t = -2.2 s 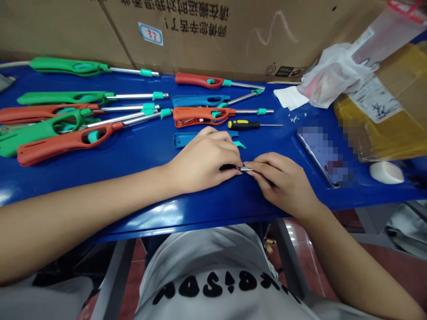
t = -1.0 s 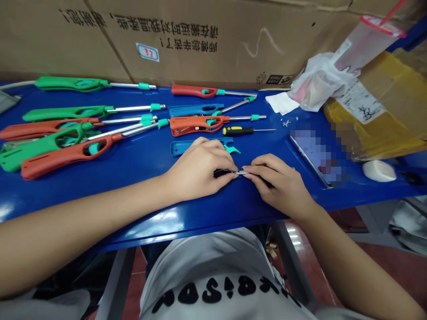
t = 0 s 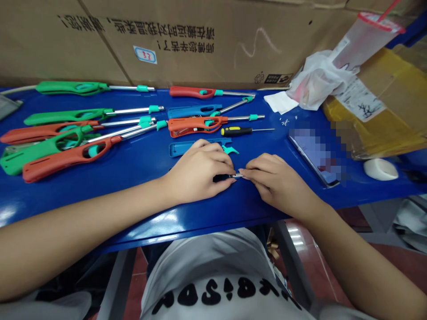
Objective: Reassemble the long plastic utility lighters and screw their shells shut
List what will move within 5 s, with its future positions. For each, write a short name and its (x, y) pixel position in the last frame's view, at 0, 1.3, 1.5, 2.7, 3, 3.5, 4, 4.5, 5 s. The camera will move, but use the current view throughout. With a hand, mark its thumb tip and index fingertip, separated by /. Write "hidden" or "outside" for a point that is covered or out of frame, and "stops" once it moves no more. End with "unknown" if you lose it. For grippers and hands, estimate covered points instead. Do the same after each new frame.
open blue lighter body with metal nozzle: (236, 176) (213, 164) (211, 164) (216, 167) (216, 167) (214, 170) stops
teal plastic trigger: (230, 150) (225, 146) (227, 148) (213, 142) (217, 142) (213, 160) (211, 165) stops
left hand: (236, 179)/(235, 177) (184, 155)/(192, 149) (190, 158)/(197, 153) (198, 163)/(198, 161) stops
right hand: (251, 175)/(239, 177) (229, 151)/(233, 146) (226, 156)/(232, 151) (214, 150)/(211, 142) (215, 148)/(211, 146) (215, 164)/(215, 158) (210, 167)/(210, 161) (208, 165)/(212, 159) (209, 162)/(212, 156)

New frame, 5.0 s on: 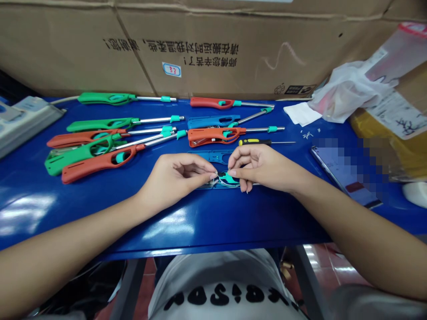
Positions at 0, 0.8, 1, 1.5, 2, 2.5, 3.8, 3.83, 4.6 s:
left hand: (217, 176)/(216, 173) (217, 176)/(216, 174) (215, 175)/(215, 175) (218, 178)/(219, 177) (211, 188)/(212, 184) (203, 185)/(217, 183) (207, 188)/(214, 186) stops
right hand: (228, 174)/(231, 169) (226, 174)/(229, 170) (225, 175)/(228, 172) (217, 181)/(221, 179) stops

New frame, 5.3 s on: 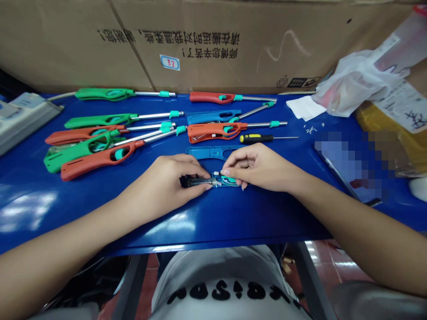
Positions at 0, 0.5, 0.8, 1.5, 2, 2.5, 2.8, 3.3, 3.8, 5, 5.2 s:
open blue lighter body with metal nozzle: (230, 185) (230, 186) (231, 187) (233, 185) (235, 185) (236, 185) (236, 185) (239, 184) (240, 181) (228, 171) (228, 170)
teal plastic trigger: (228, 180) (229, 181) (230, 182) (233, 180) (233, 179) (233, 179) (233, 179) (233, 179) hidden (224, 165) (223, 165)
left hand: (213, 185)/(213, 180) (215, 182)/(214, 182) (215, 183)/(217, 174) (215, 185)/(225, 177) (215, 186)/(225, 176) (215, 185)/(226, 176) (215, 186)/(227, 177) (213, 186)/(223, 176) (223, 205)/(236, 179) (211, 177)/(222, 172) (210, 177)/(222, 172)
right hand: (217, 178)/(224, 177) (223, 176)/(225, 181) (224, 176)/(226, 182) (227, 170)/(236, 174) (252, 179)/(253, 190) (252, 179)/(257, 189) (251, 181)/(257, 192) (250, 164)/(259, 170) (257, 210)/(246, 187) (234, 173)/(234, 172) (234, 169)/(235, 174)

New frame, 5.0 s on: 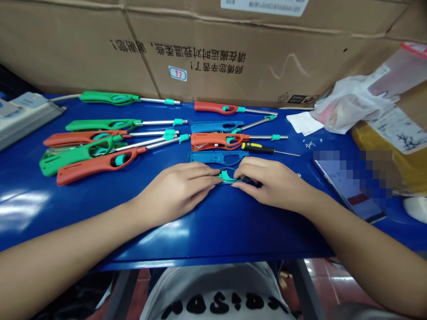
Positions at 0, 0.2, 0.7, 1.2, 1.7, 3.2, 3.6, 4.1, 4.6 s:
left hand: (213, 188)/(224, 183) (212, 188)/(224, 183) (212, 189)/(225, 183) (209, 189)/(225, 184) (207, 189)/(226, 184) (210, 185)/(211, 181) (212, 186)/(215, 184) (214, 189)/(216, 185) (209, 186)/(211, 183)
right hand: (236, 185)/(235, 183) (236, 181)/(237, 185) (238, 182)/(237, 186) (239, 180)/(236, 184) (243, 179)/(235, 182) (241, 179)/(239, 177) (226, 181)/(228, 172) (228, 179)/(227, 169) (247, 167)/(246, 162)

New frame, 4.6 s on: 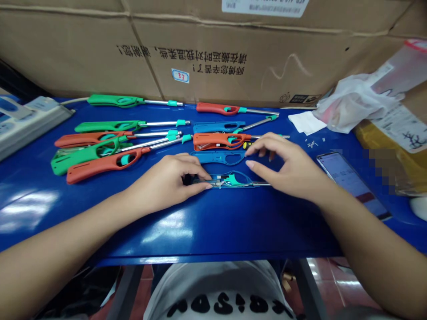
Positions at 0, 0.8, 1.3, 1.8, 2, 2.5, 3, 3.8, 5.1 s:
blue lighter shell half: (218, 157) (218, 157) (218, 157) (218, 157) (218, 157) (219, 157) (222, 158) (225, 181) (222, 182)
left hand: (211, 185)/(213, 182) (206, 181)/(208, 177) (207, 181)/(209, 177) (206, 178)/(208, 174) (201, 175)/(201, 173) (193, 161)/(198, 157) (199, 161)/(203, 158) (213, 191)/(218, 179) (211, 192)/(215, 179)
right hand: (248, 166)/(247, 161) (245, 177)/(251, 179) (246, 181)/(250, 180) (247, 173)/(251, 178) (248, 179)/(253, 180) (250, 166)/(242, 165) (245, 159)/(246, 161) (241, 188)/(237, 175) (235, 189)/(230, 173)

